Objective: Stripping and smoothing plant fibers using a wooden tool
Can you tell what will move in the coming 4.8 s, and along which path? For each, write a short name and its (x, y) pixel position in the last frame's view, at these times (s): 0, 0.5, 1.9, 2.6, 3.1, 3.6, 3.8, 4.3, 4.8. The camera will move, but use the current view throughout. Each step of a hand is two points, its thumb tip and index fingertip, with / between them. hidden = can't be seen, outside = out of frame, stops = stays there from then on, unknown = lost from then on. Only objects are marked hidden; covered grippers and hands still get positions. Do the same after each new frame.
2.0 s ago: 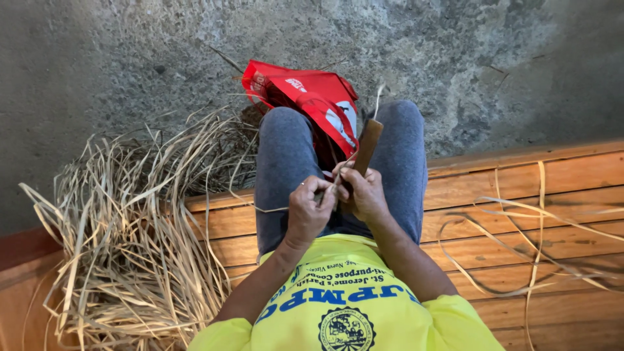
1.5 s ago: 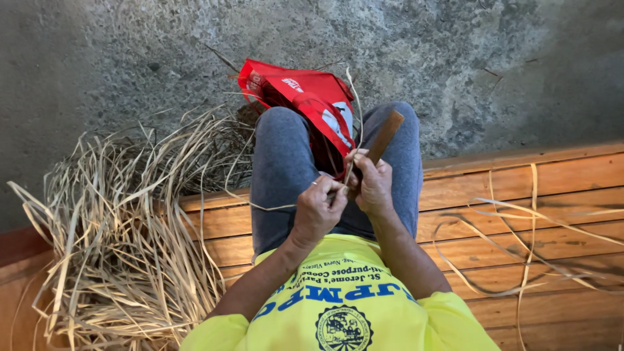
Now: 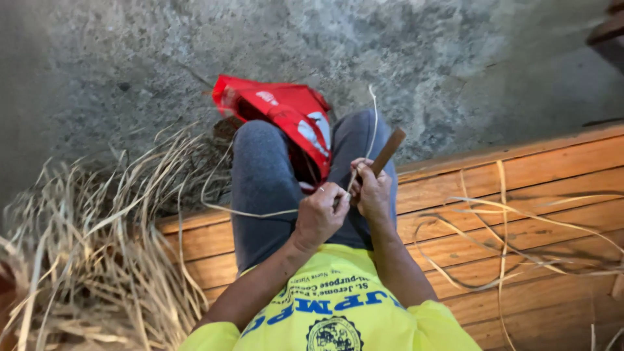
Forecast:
flat wooden stick tool: (379, 164) (398, 171) (491, 130) (374, 164) (372, 174) (370, 175) (372, 173) (363, 174) (373, 169)
long pale plant fiber strip: (348, 190) (362, 192) (359, 185) (339, 192) (344, 191) (345, 193) (343, 192) (339, 189) (345, 192)
left hand: (348, 194)/(344, 198) (359, 198)/(356, 201) (325, 208)/(327, 208) (332, 204)/(335, 204) (344, 195)/(343, 195) (340, 199)/(341, 196) (339, 200)/(340, 199) (336, 193)/(338, 193) (343, 195)/(345, 194)
right hand: (361, 165)/(355, 163) (377, 175)/(374, 175) (457, 128)/(450, 127) (354, 176)/(355, 179) (350, 189)/(353, 188) (350, 191)/(352, 187) (350, 190)/(352, 186) (345, 189)/(345, 189) (353, 178)/(350, 179)

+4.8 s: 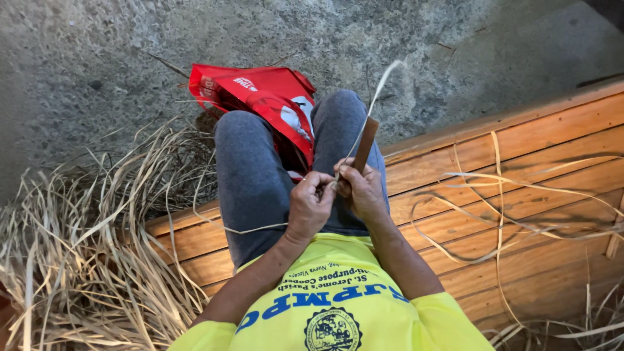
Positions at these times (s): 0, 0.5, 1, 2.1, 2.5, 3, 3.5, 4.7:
flat wooden stick tool: (362, 156) (369, 148) (354, 153) (373, 143) (379, 133) (386, 120) (348, 140) (289, 163)
long pale plant fiber strip: (334, 181) (340, 183) (327, 169) (341, 182) (338, 190) (323, 205) (261, 181) (295, 176)
left hand: (333, 185)/(334, 184) (337, 190)/(337, 189) (327, 176)/(328, 173) (339, 188)/(339, 187) (333, 202)/(333, 203) (311, 231)/(313, 229) (258, 189)/(259, 187) (288, 186)/(287, 181)
right hand: (342, 167)/(339, 167) (350, 158)/(348, 158) (334, 169)/(334, 165) (353, 149)/(351, 148) (357, 138)/(355, 138) (367, 122)/(364, 122) (359, 153)/(350, 169) (292, 180)/(287, 168)

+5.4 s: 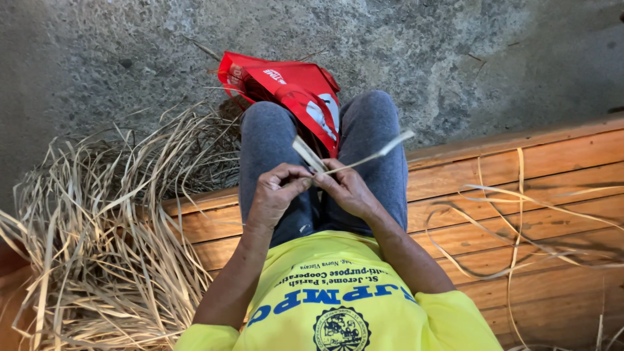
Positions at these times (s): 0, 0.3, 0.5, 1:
flat wooden stick tool: (315, 162) (310, 168) (312, 169) (334, 170)
left hand: (312, 185)/(309, 177) (314, 184)/(309, 179) (313, 185)/(308, 181) (266, 177)/(265, 173)
right hand: (318, 178)/(311, 170) (315, 181)/(309, 178) (317, 181)/(311, 181) (339, 176)/(331, 178)

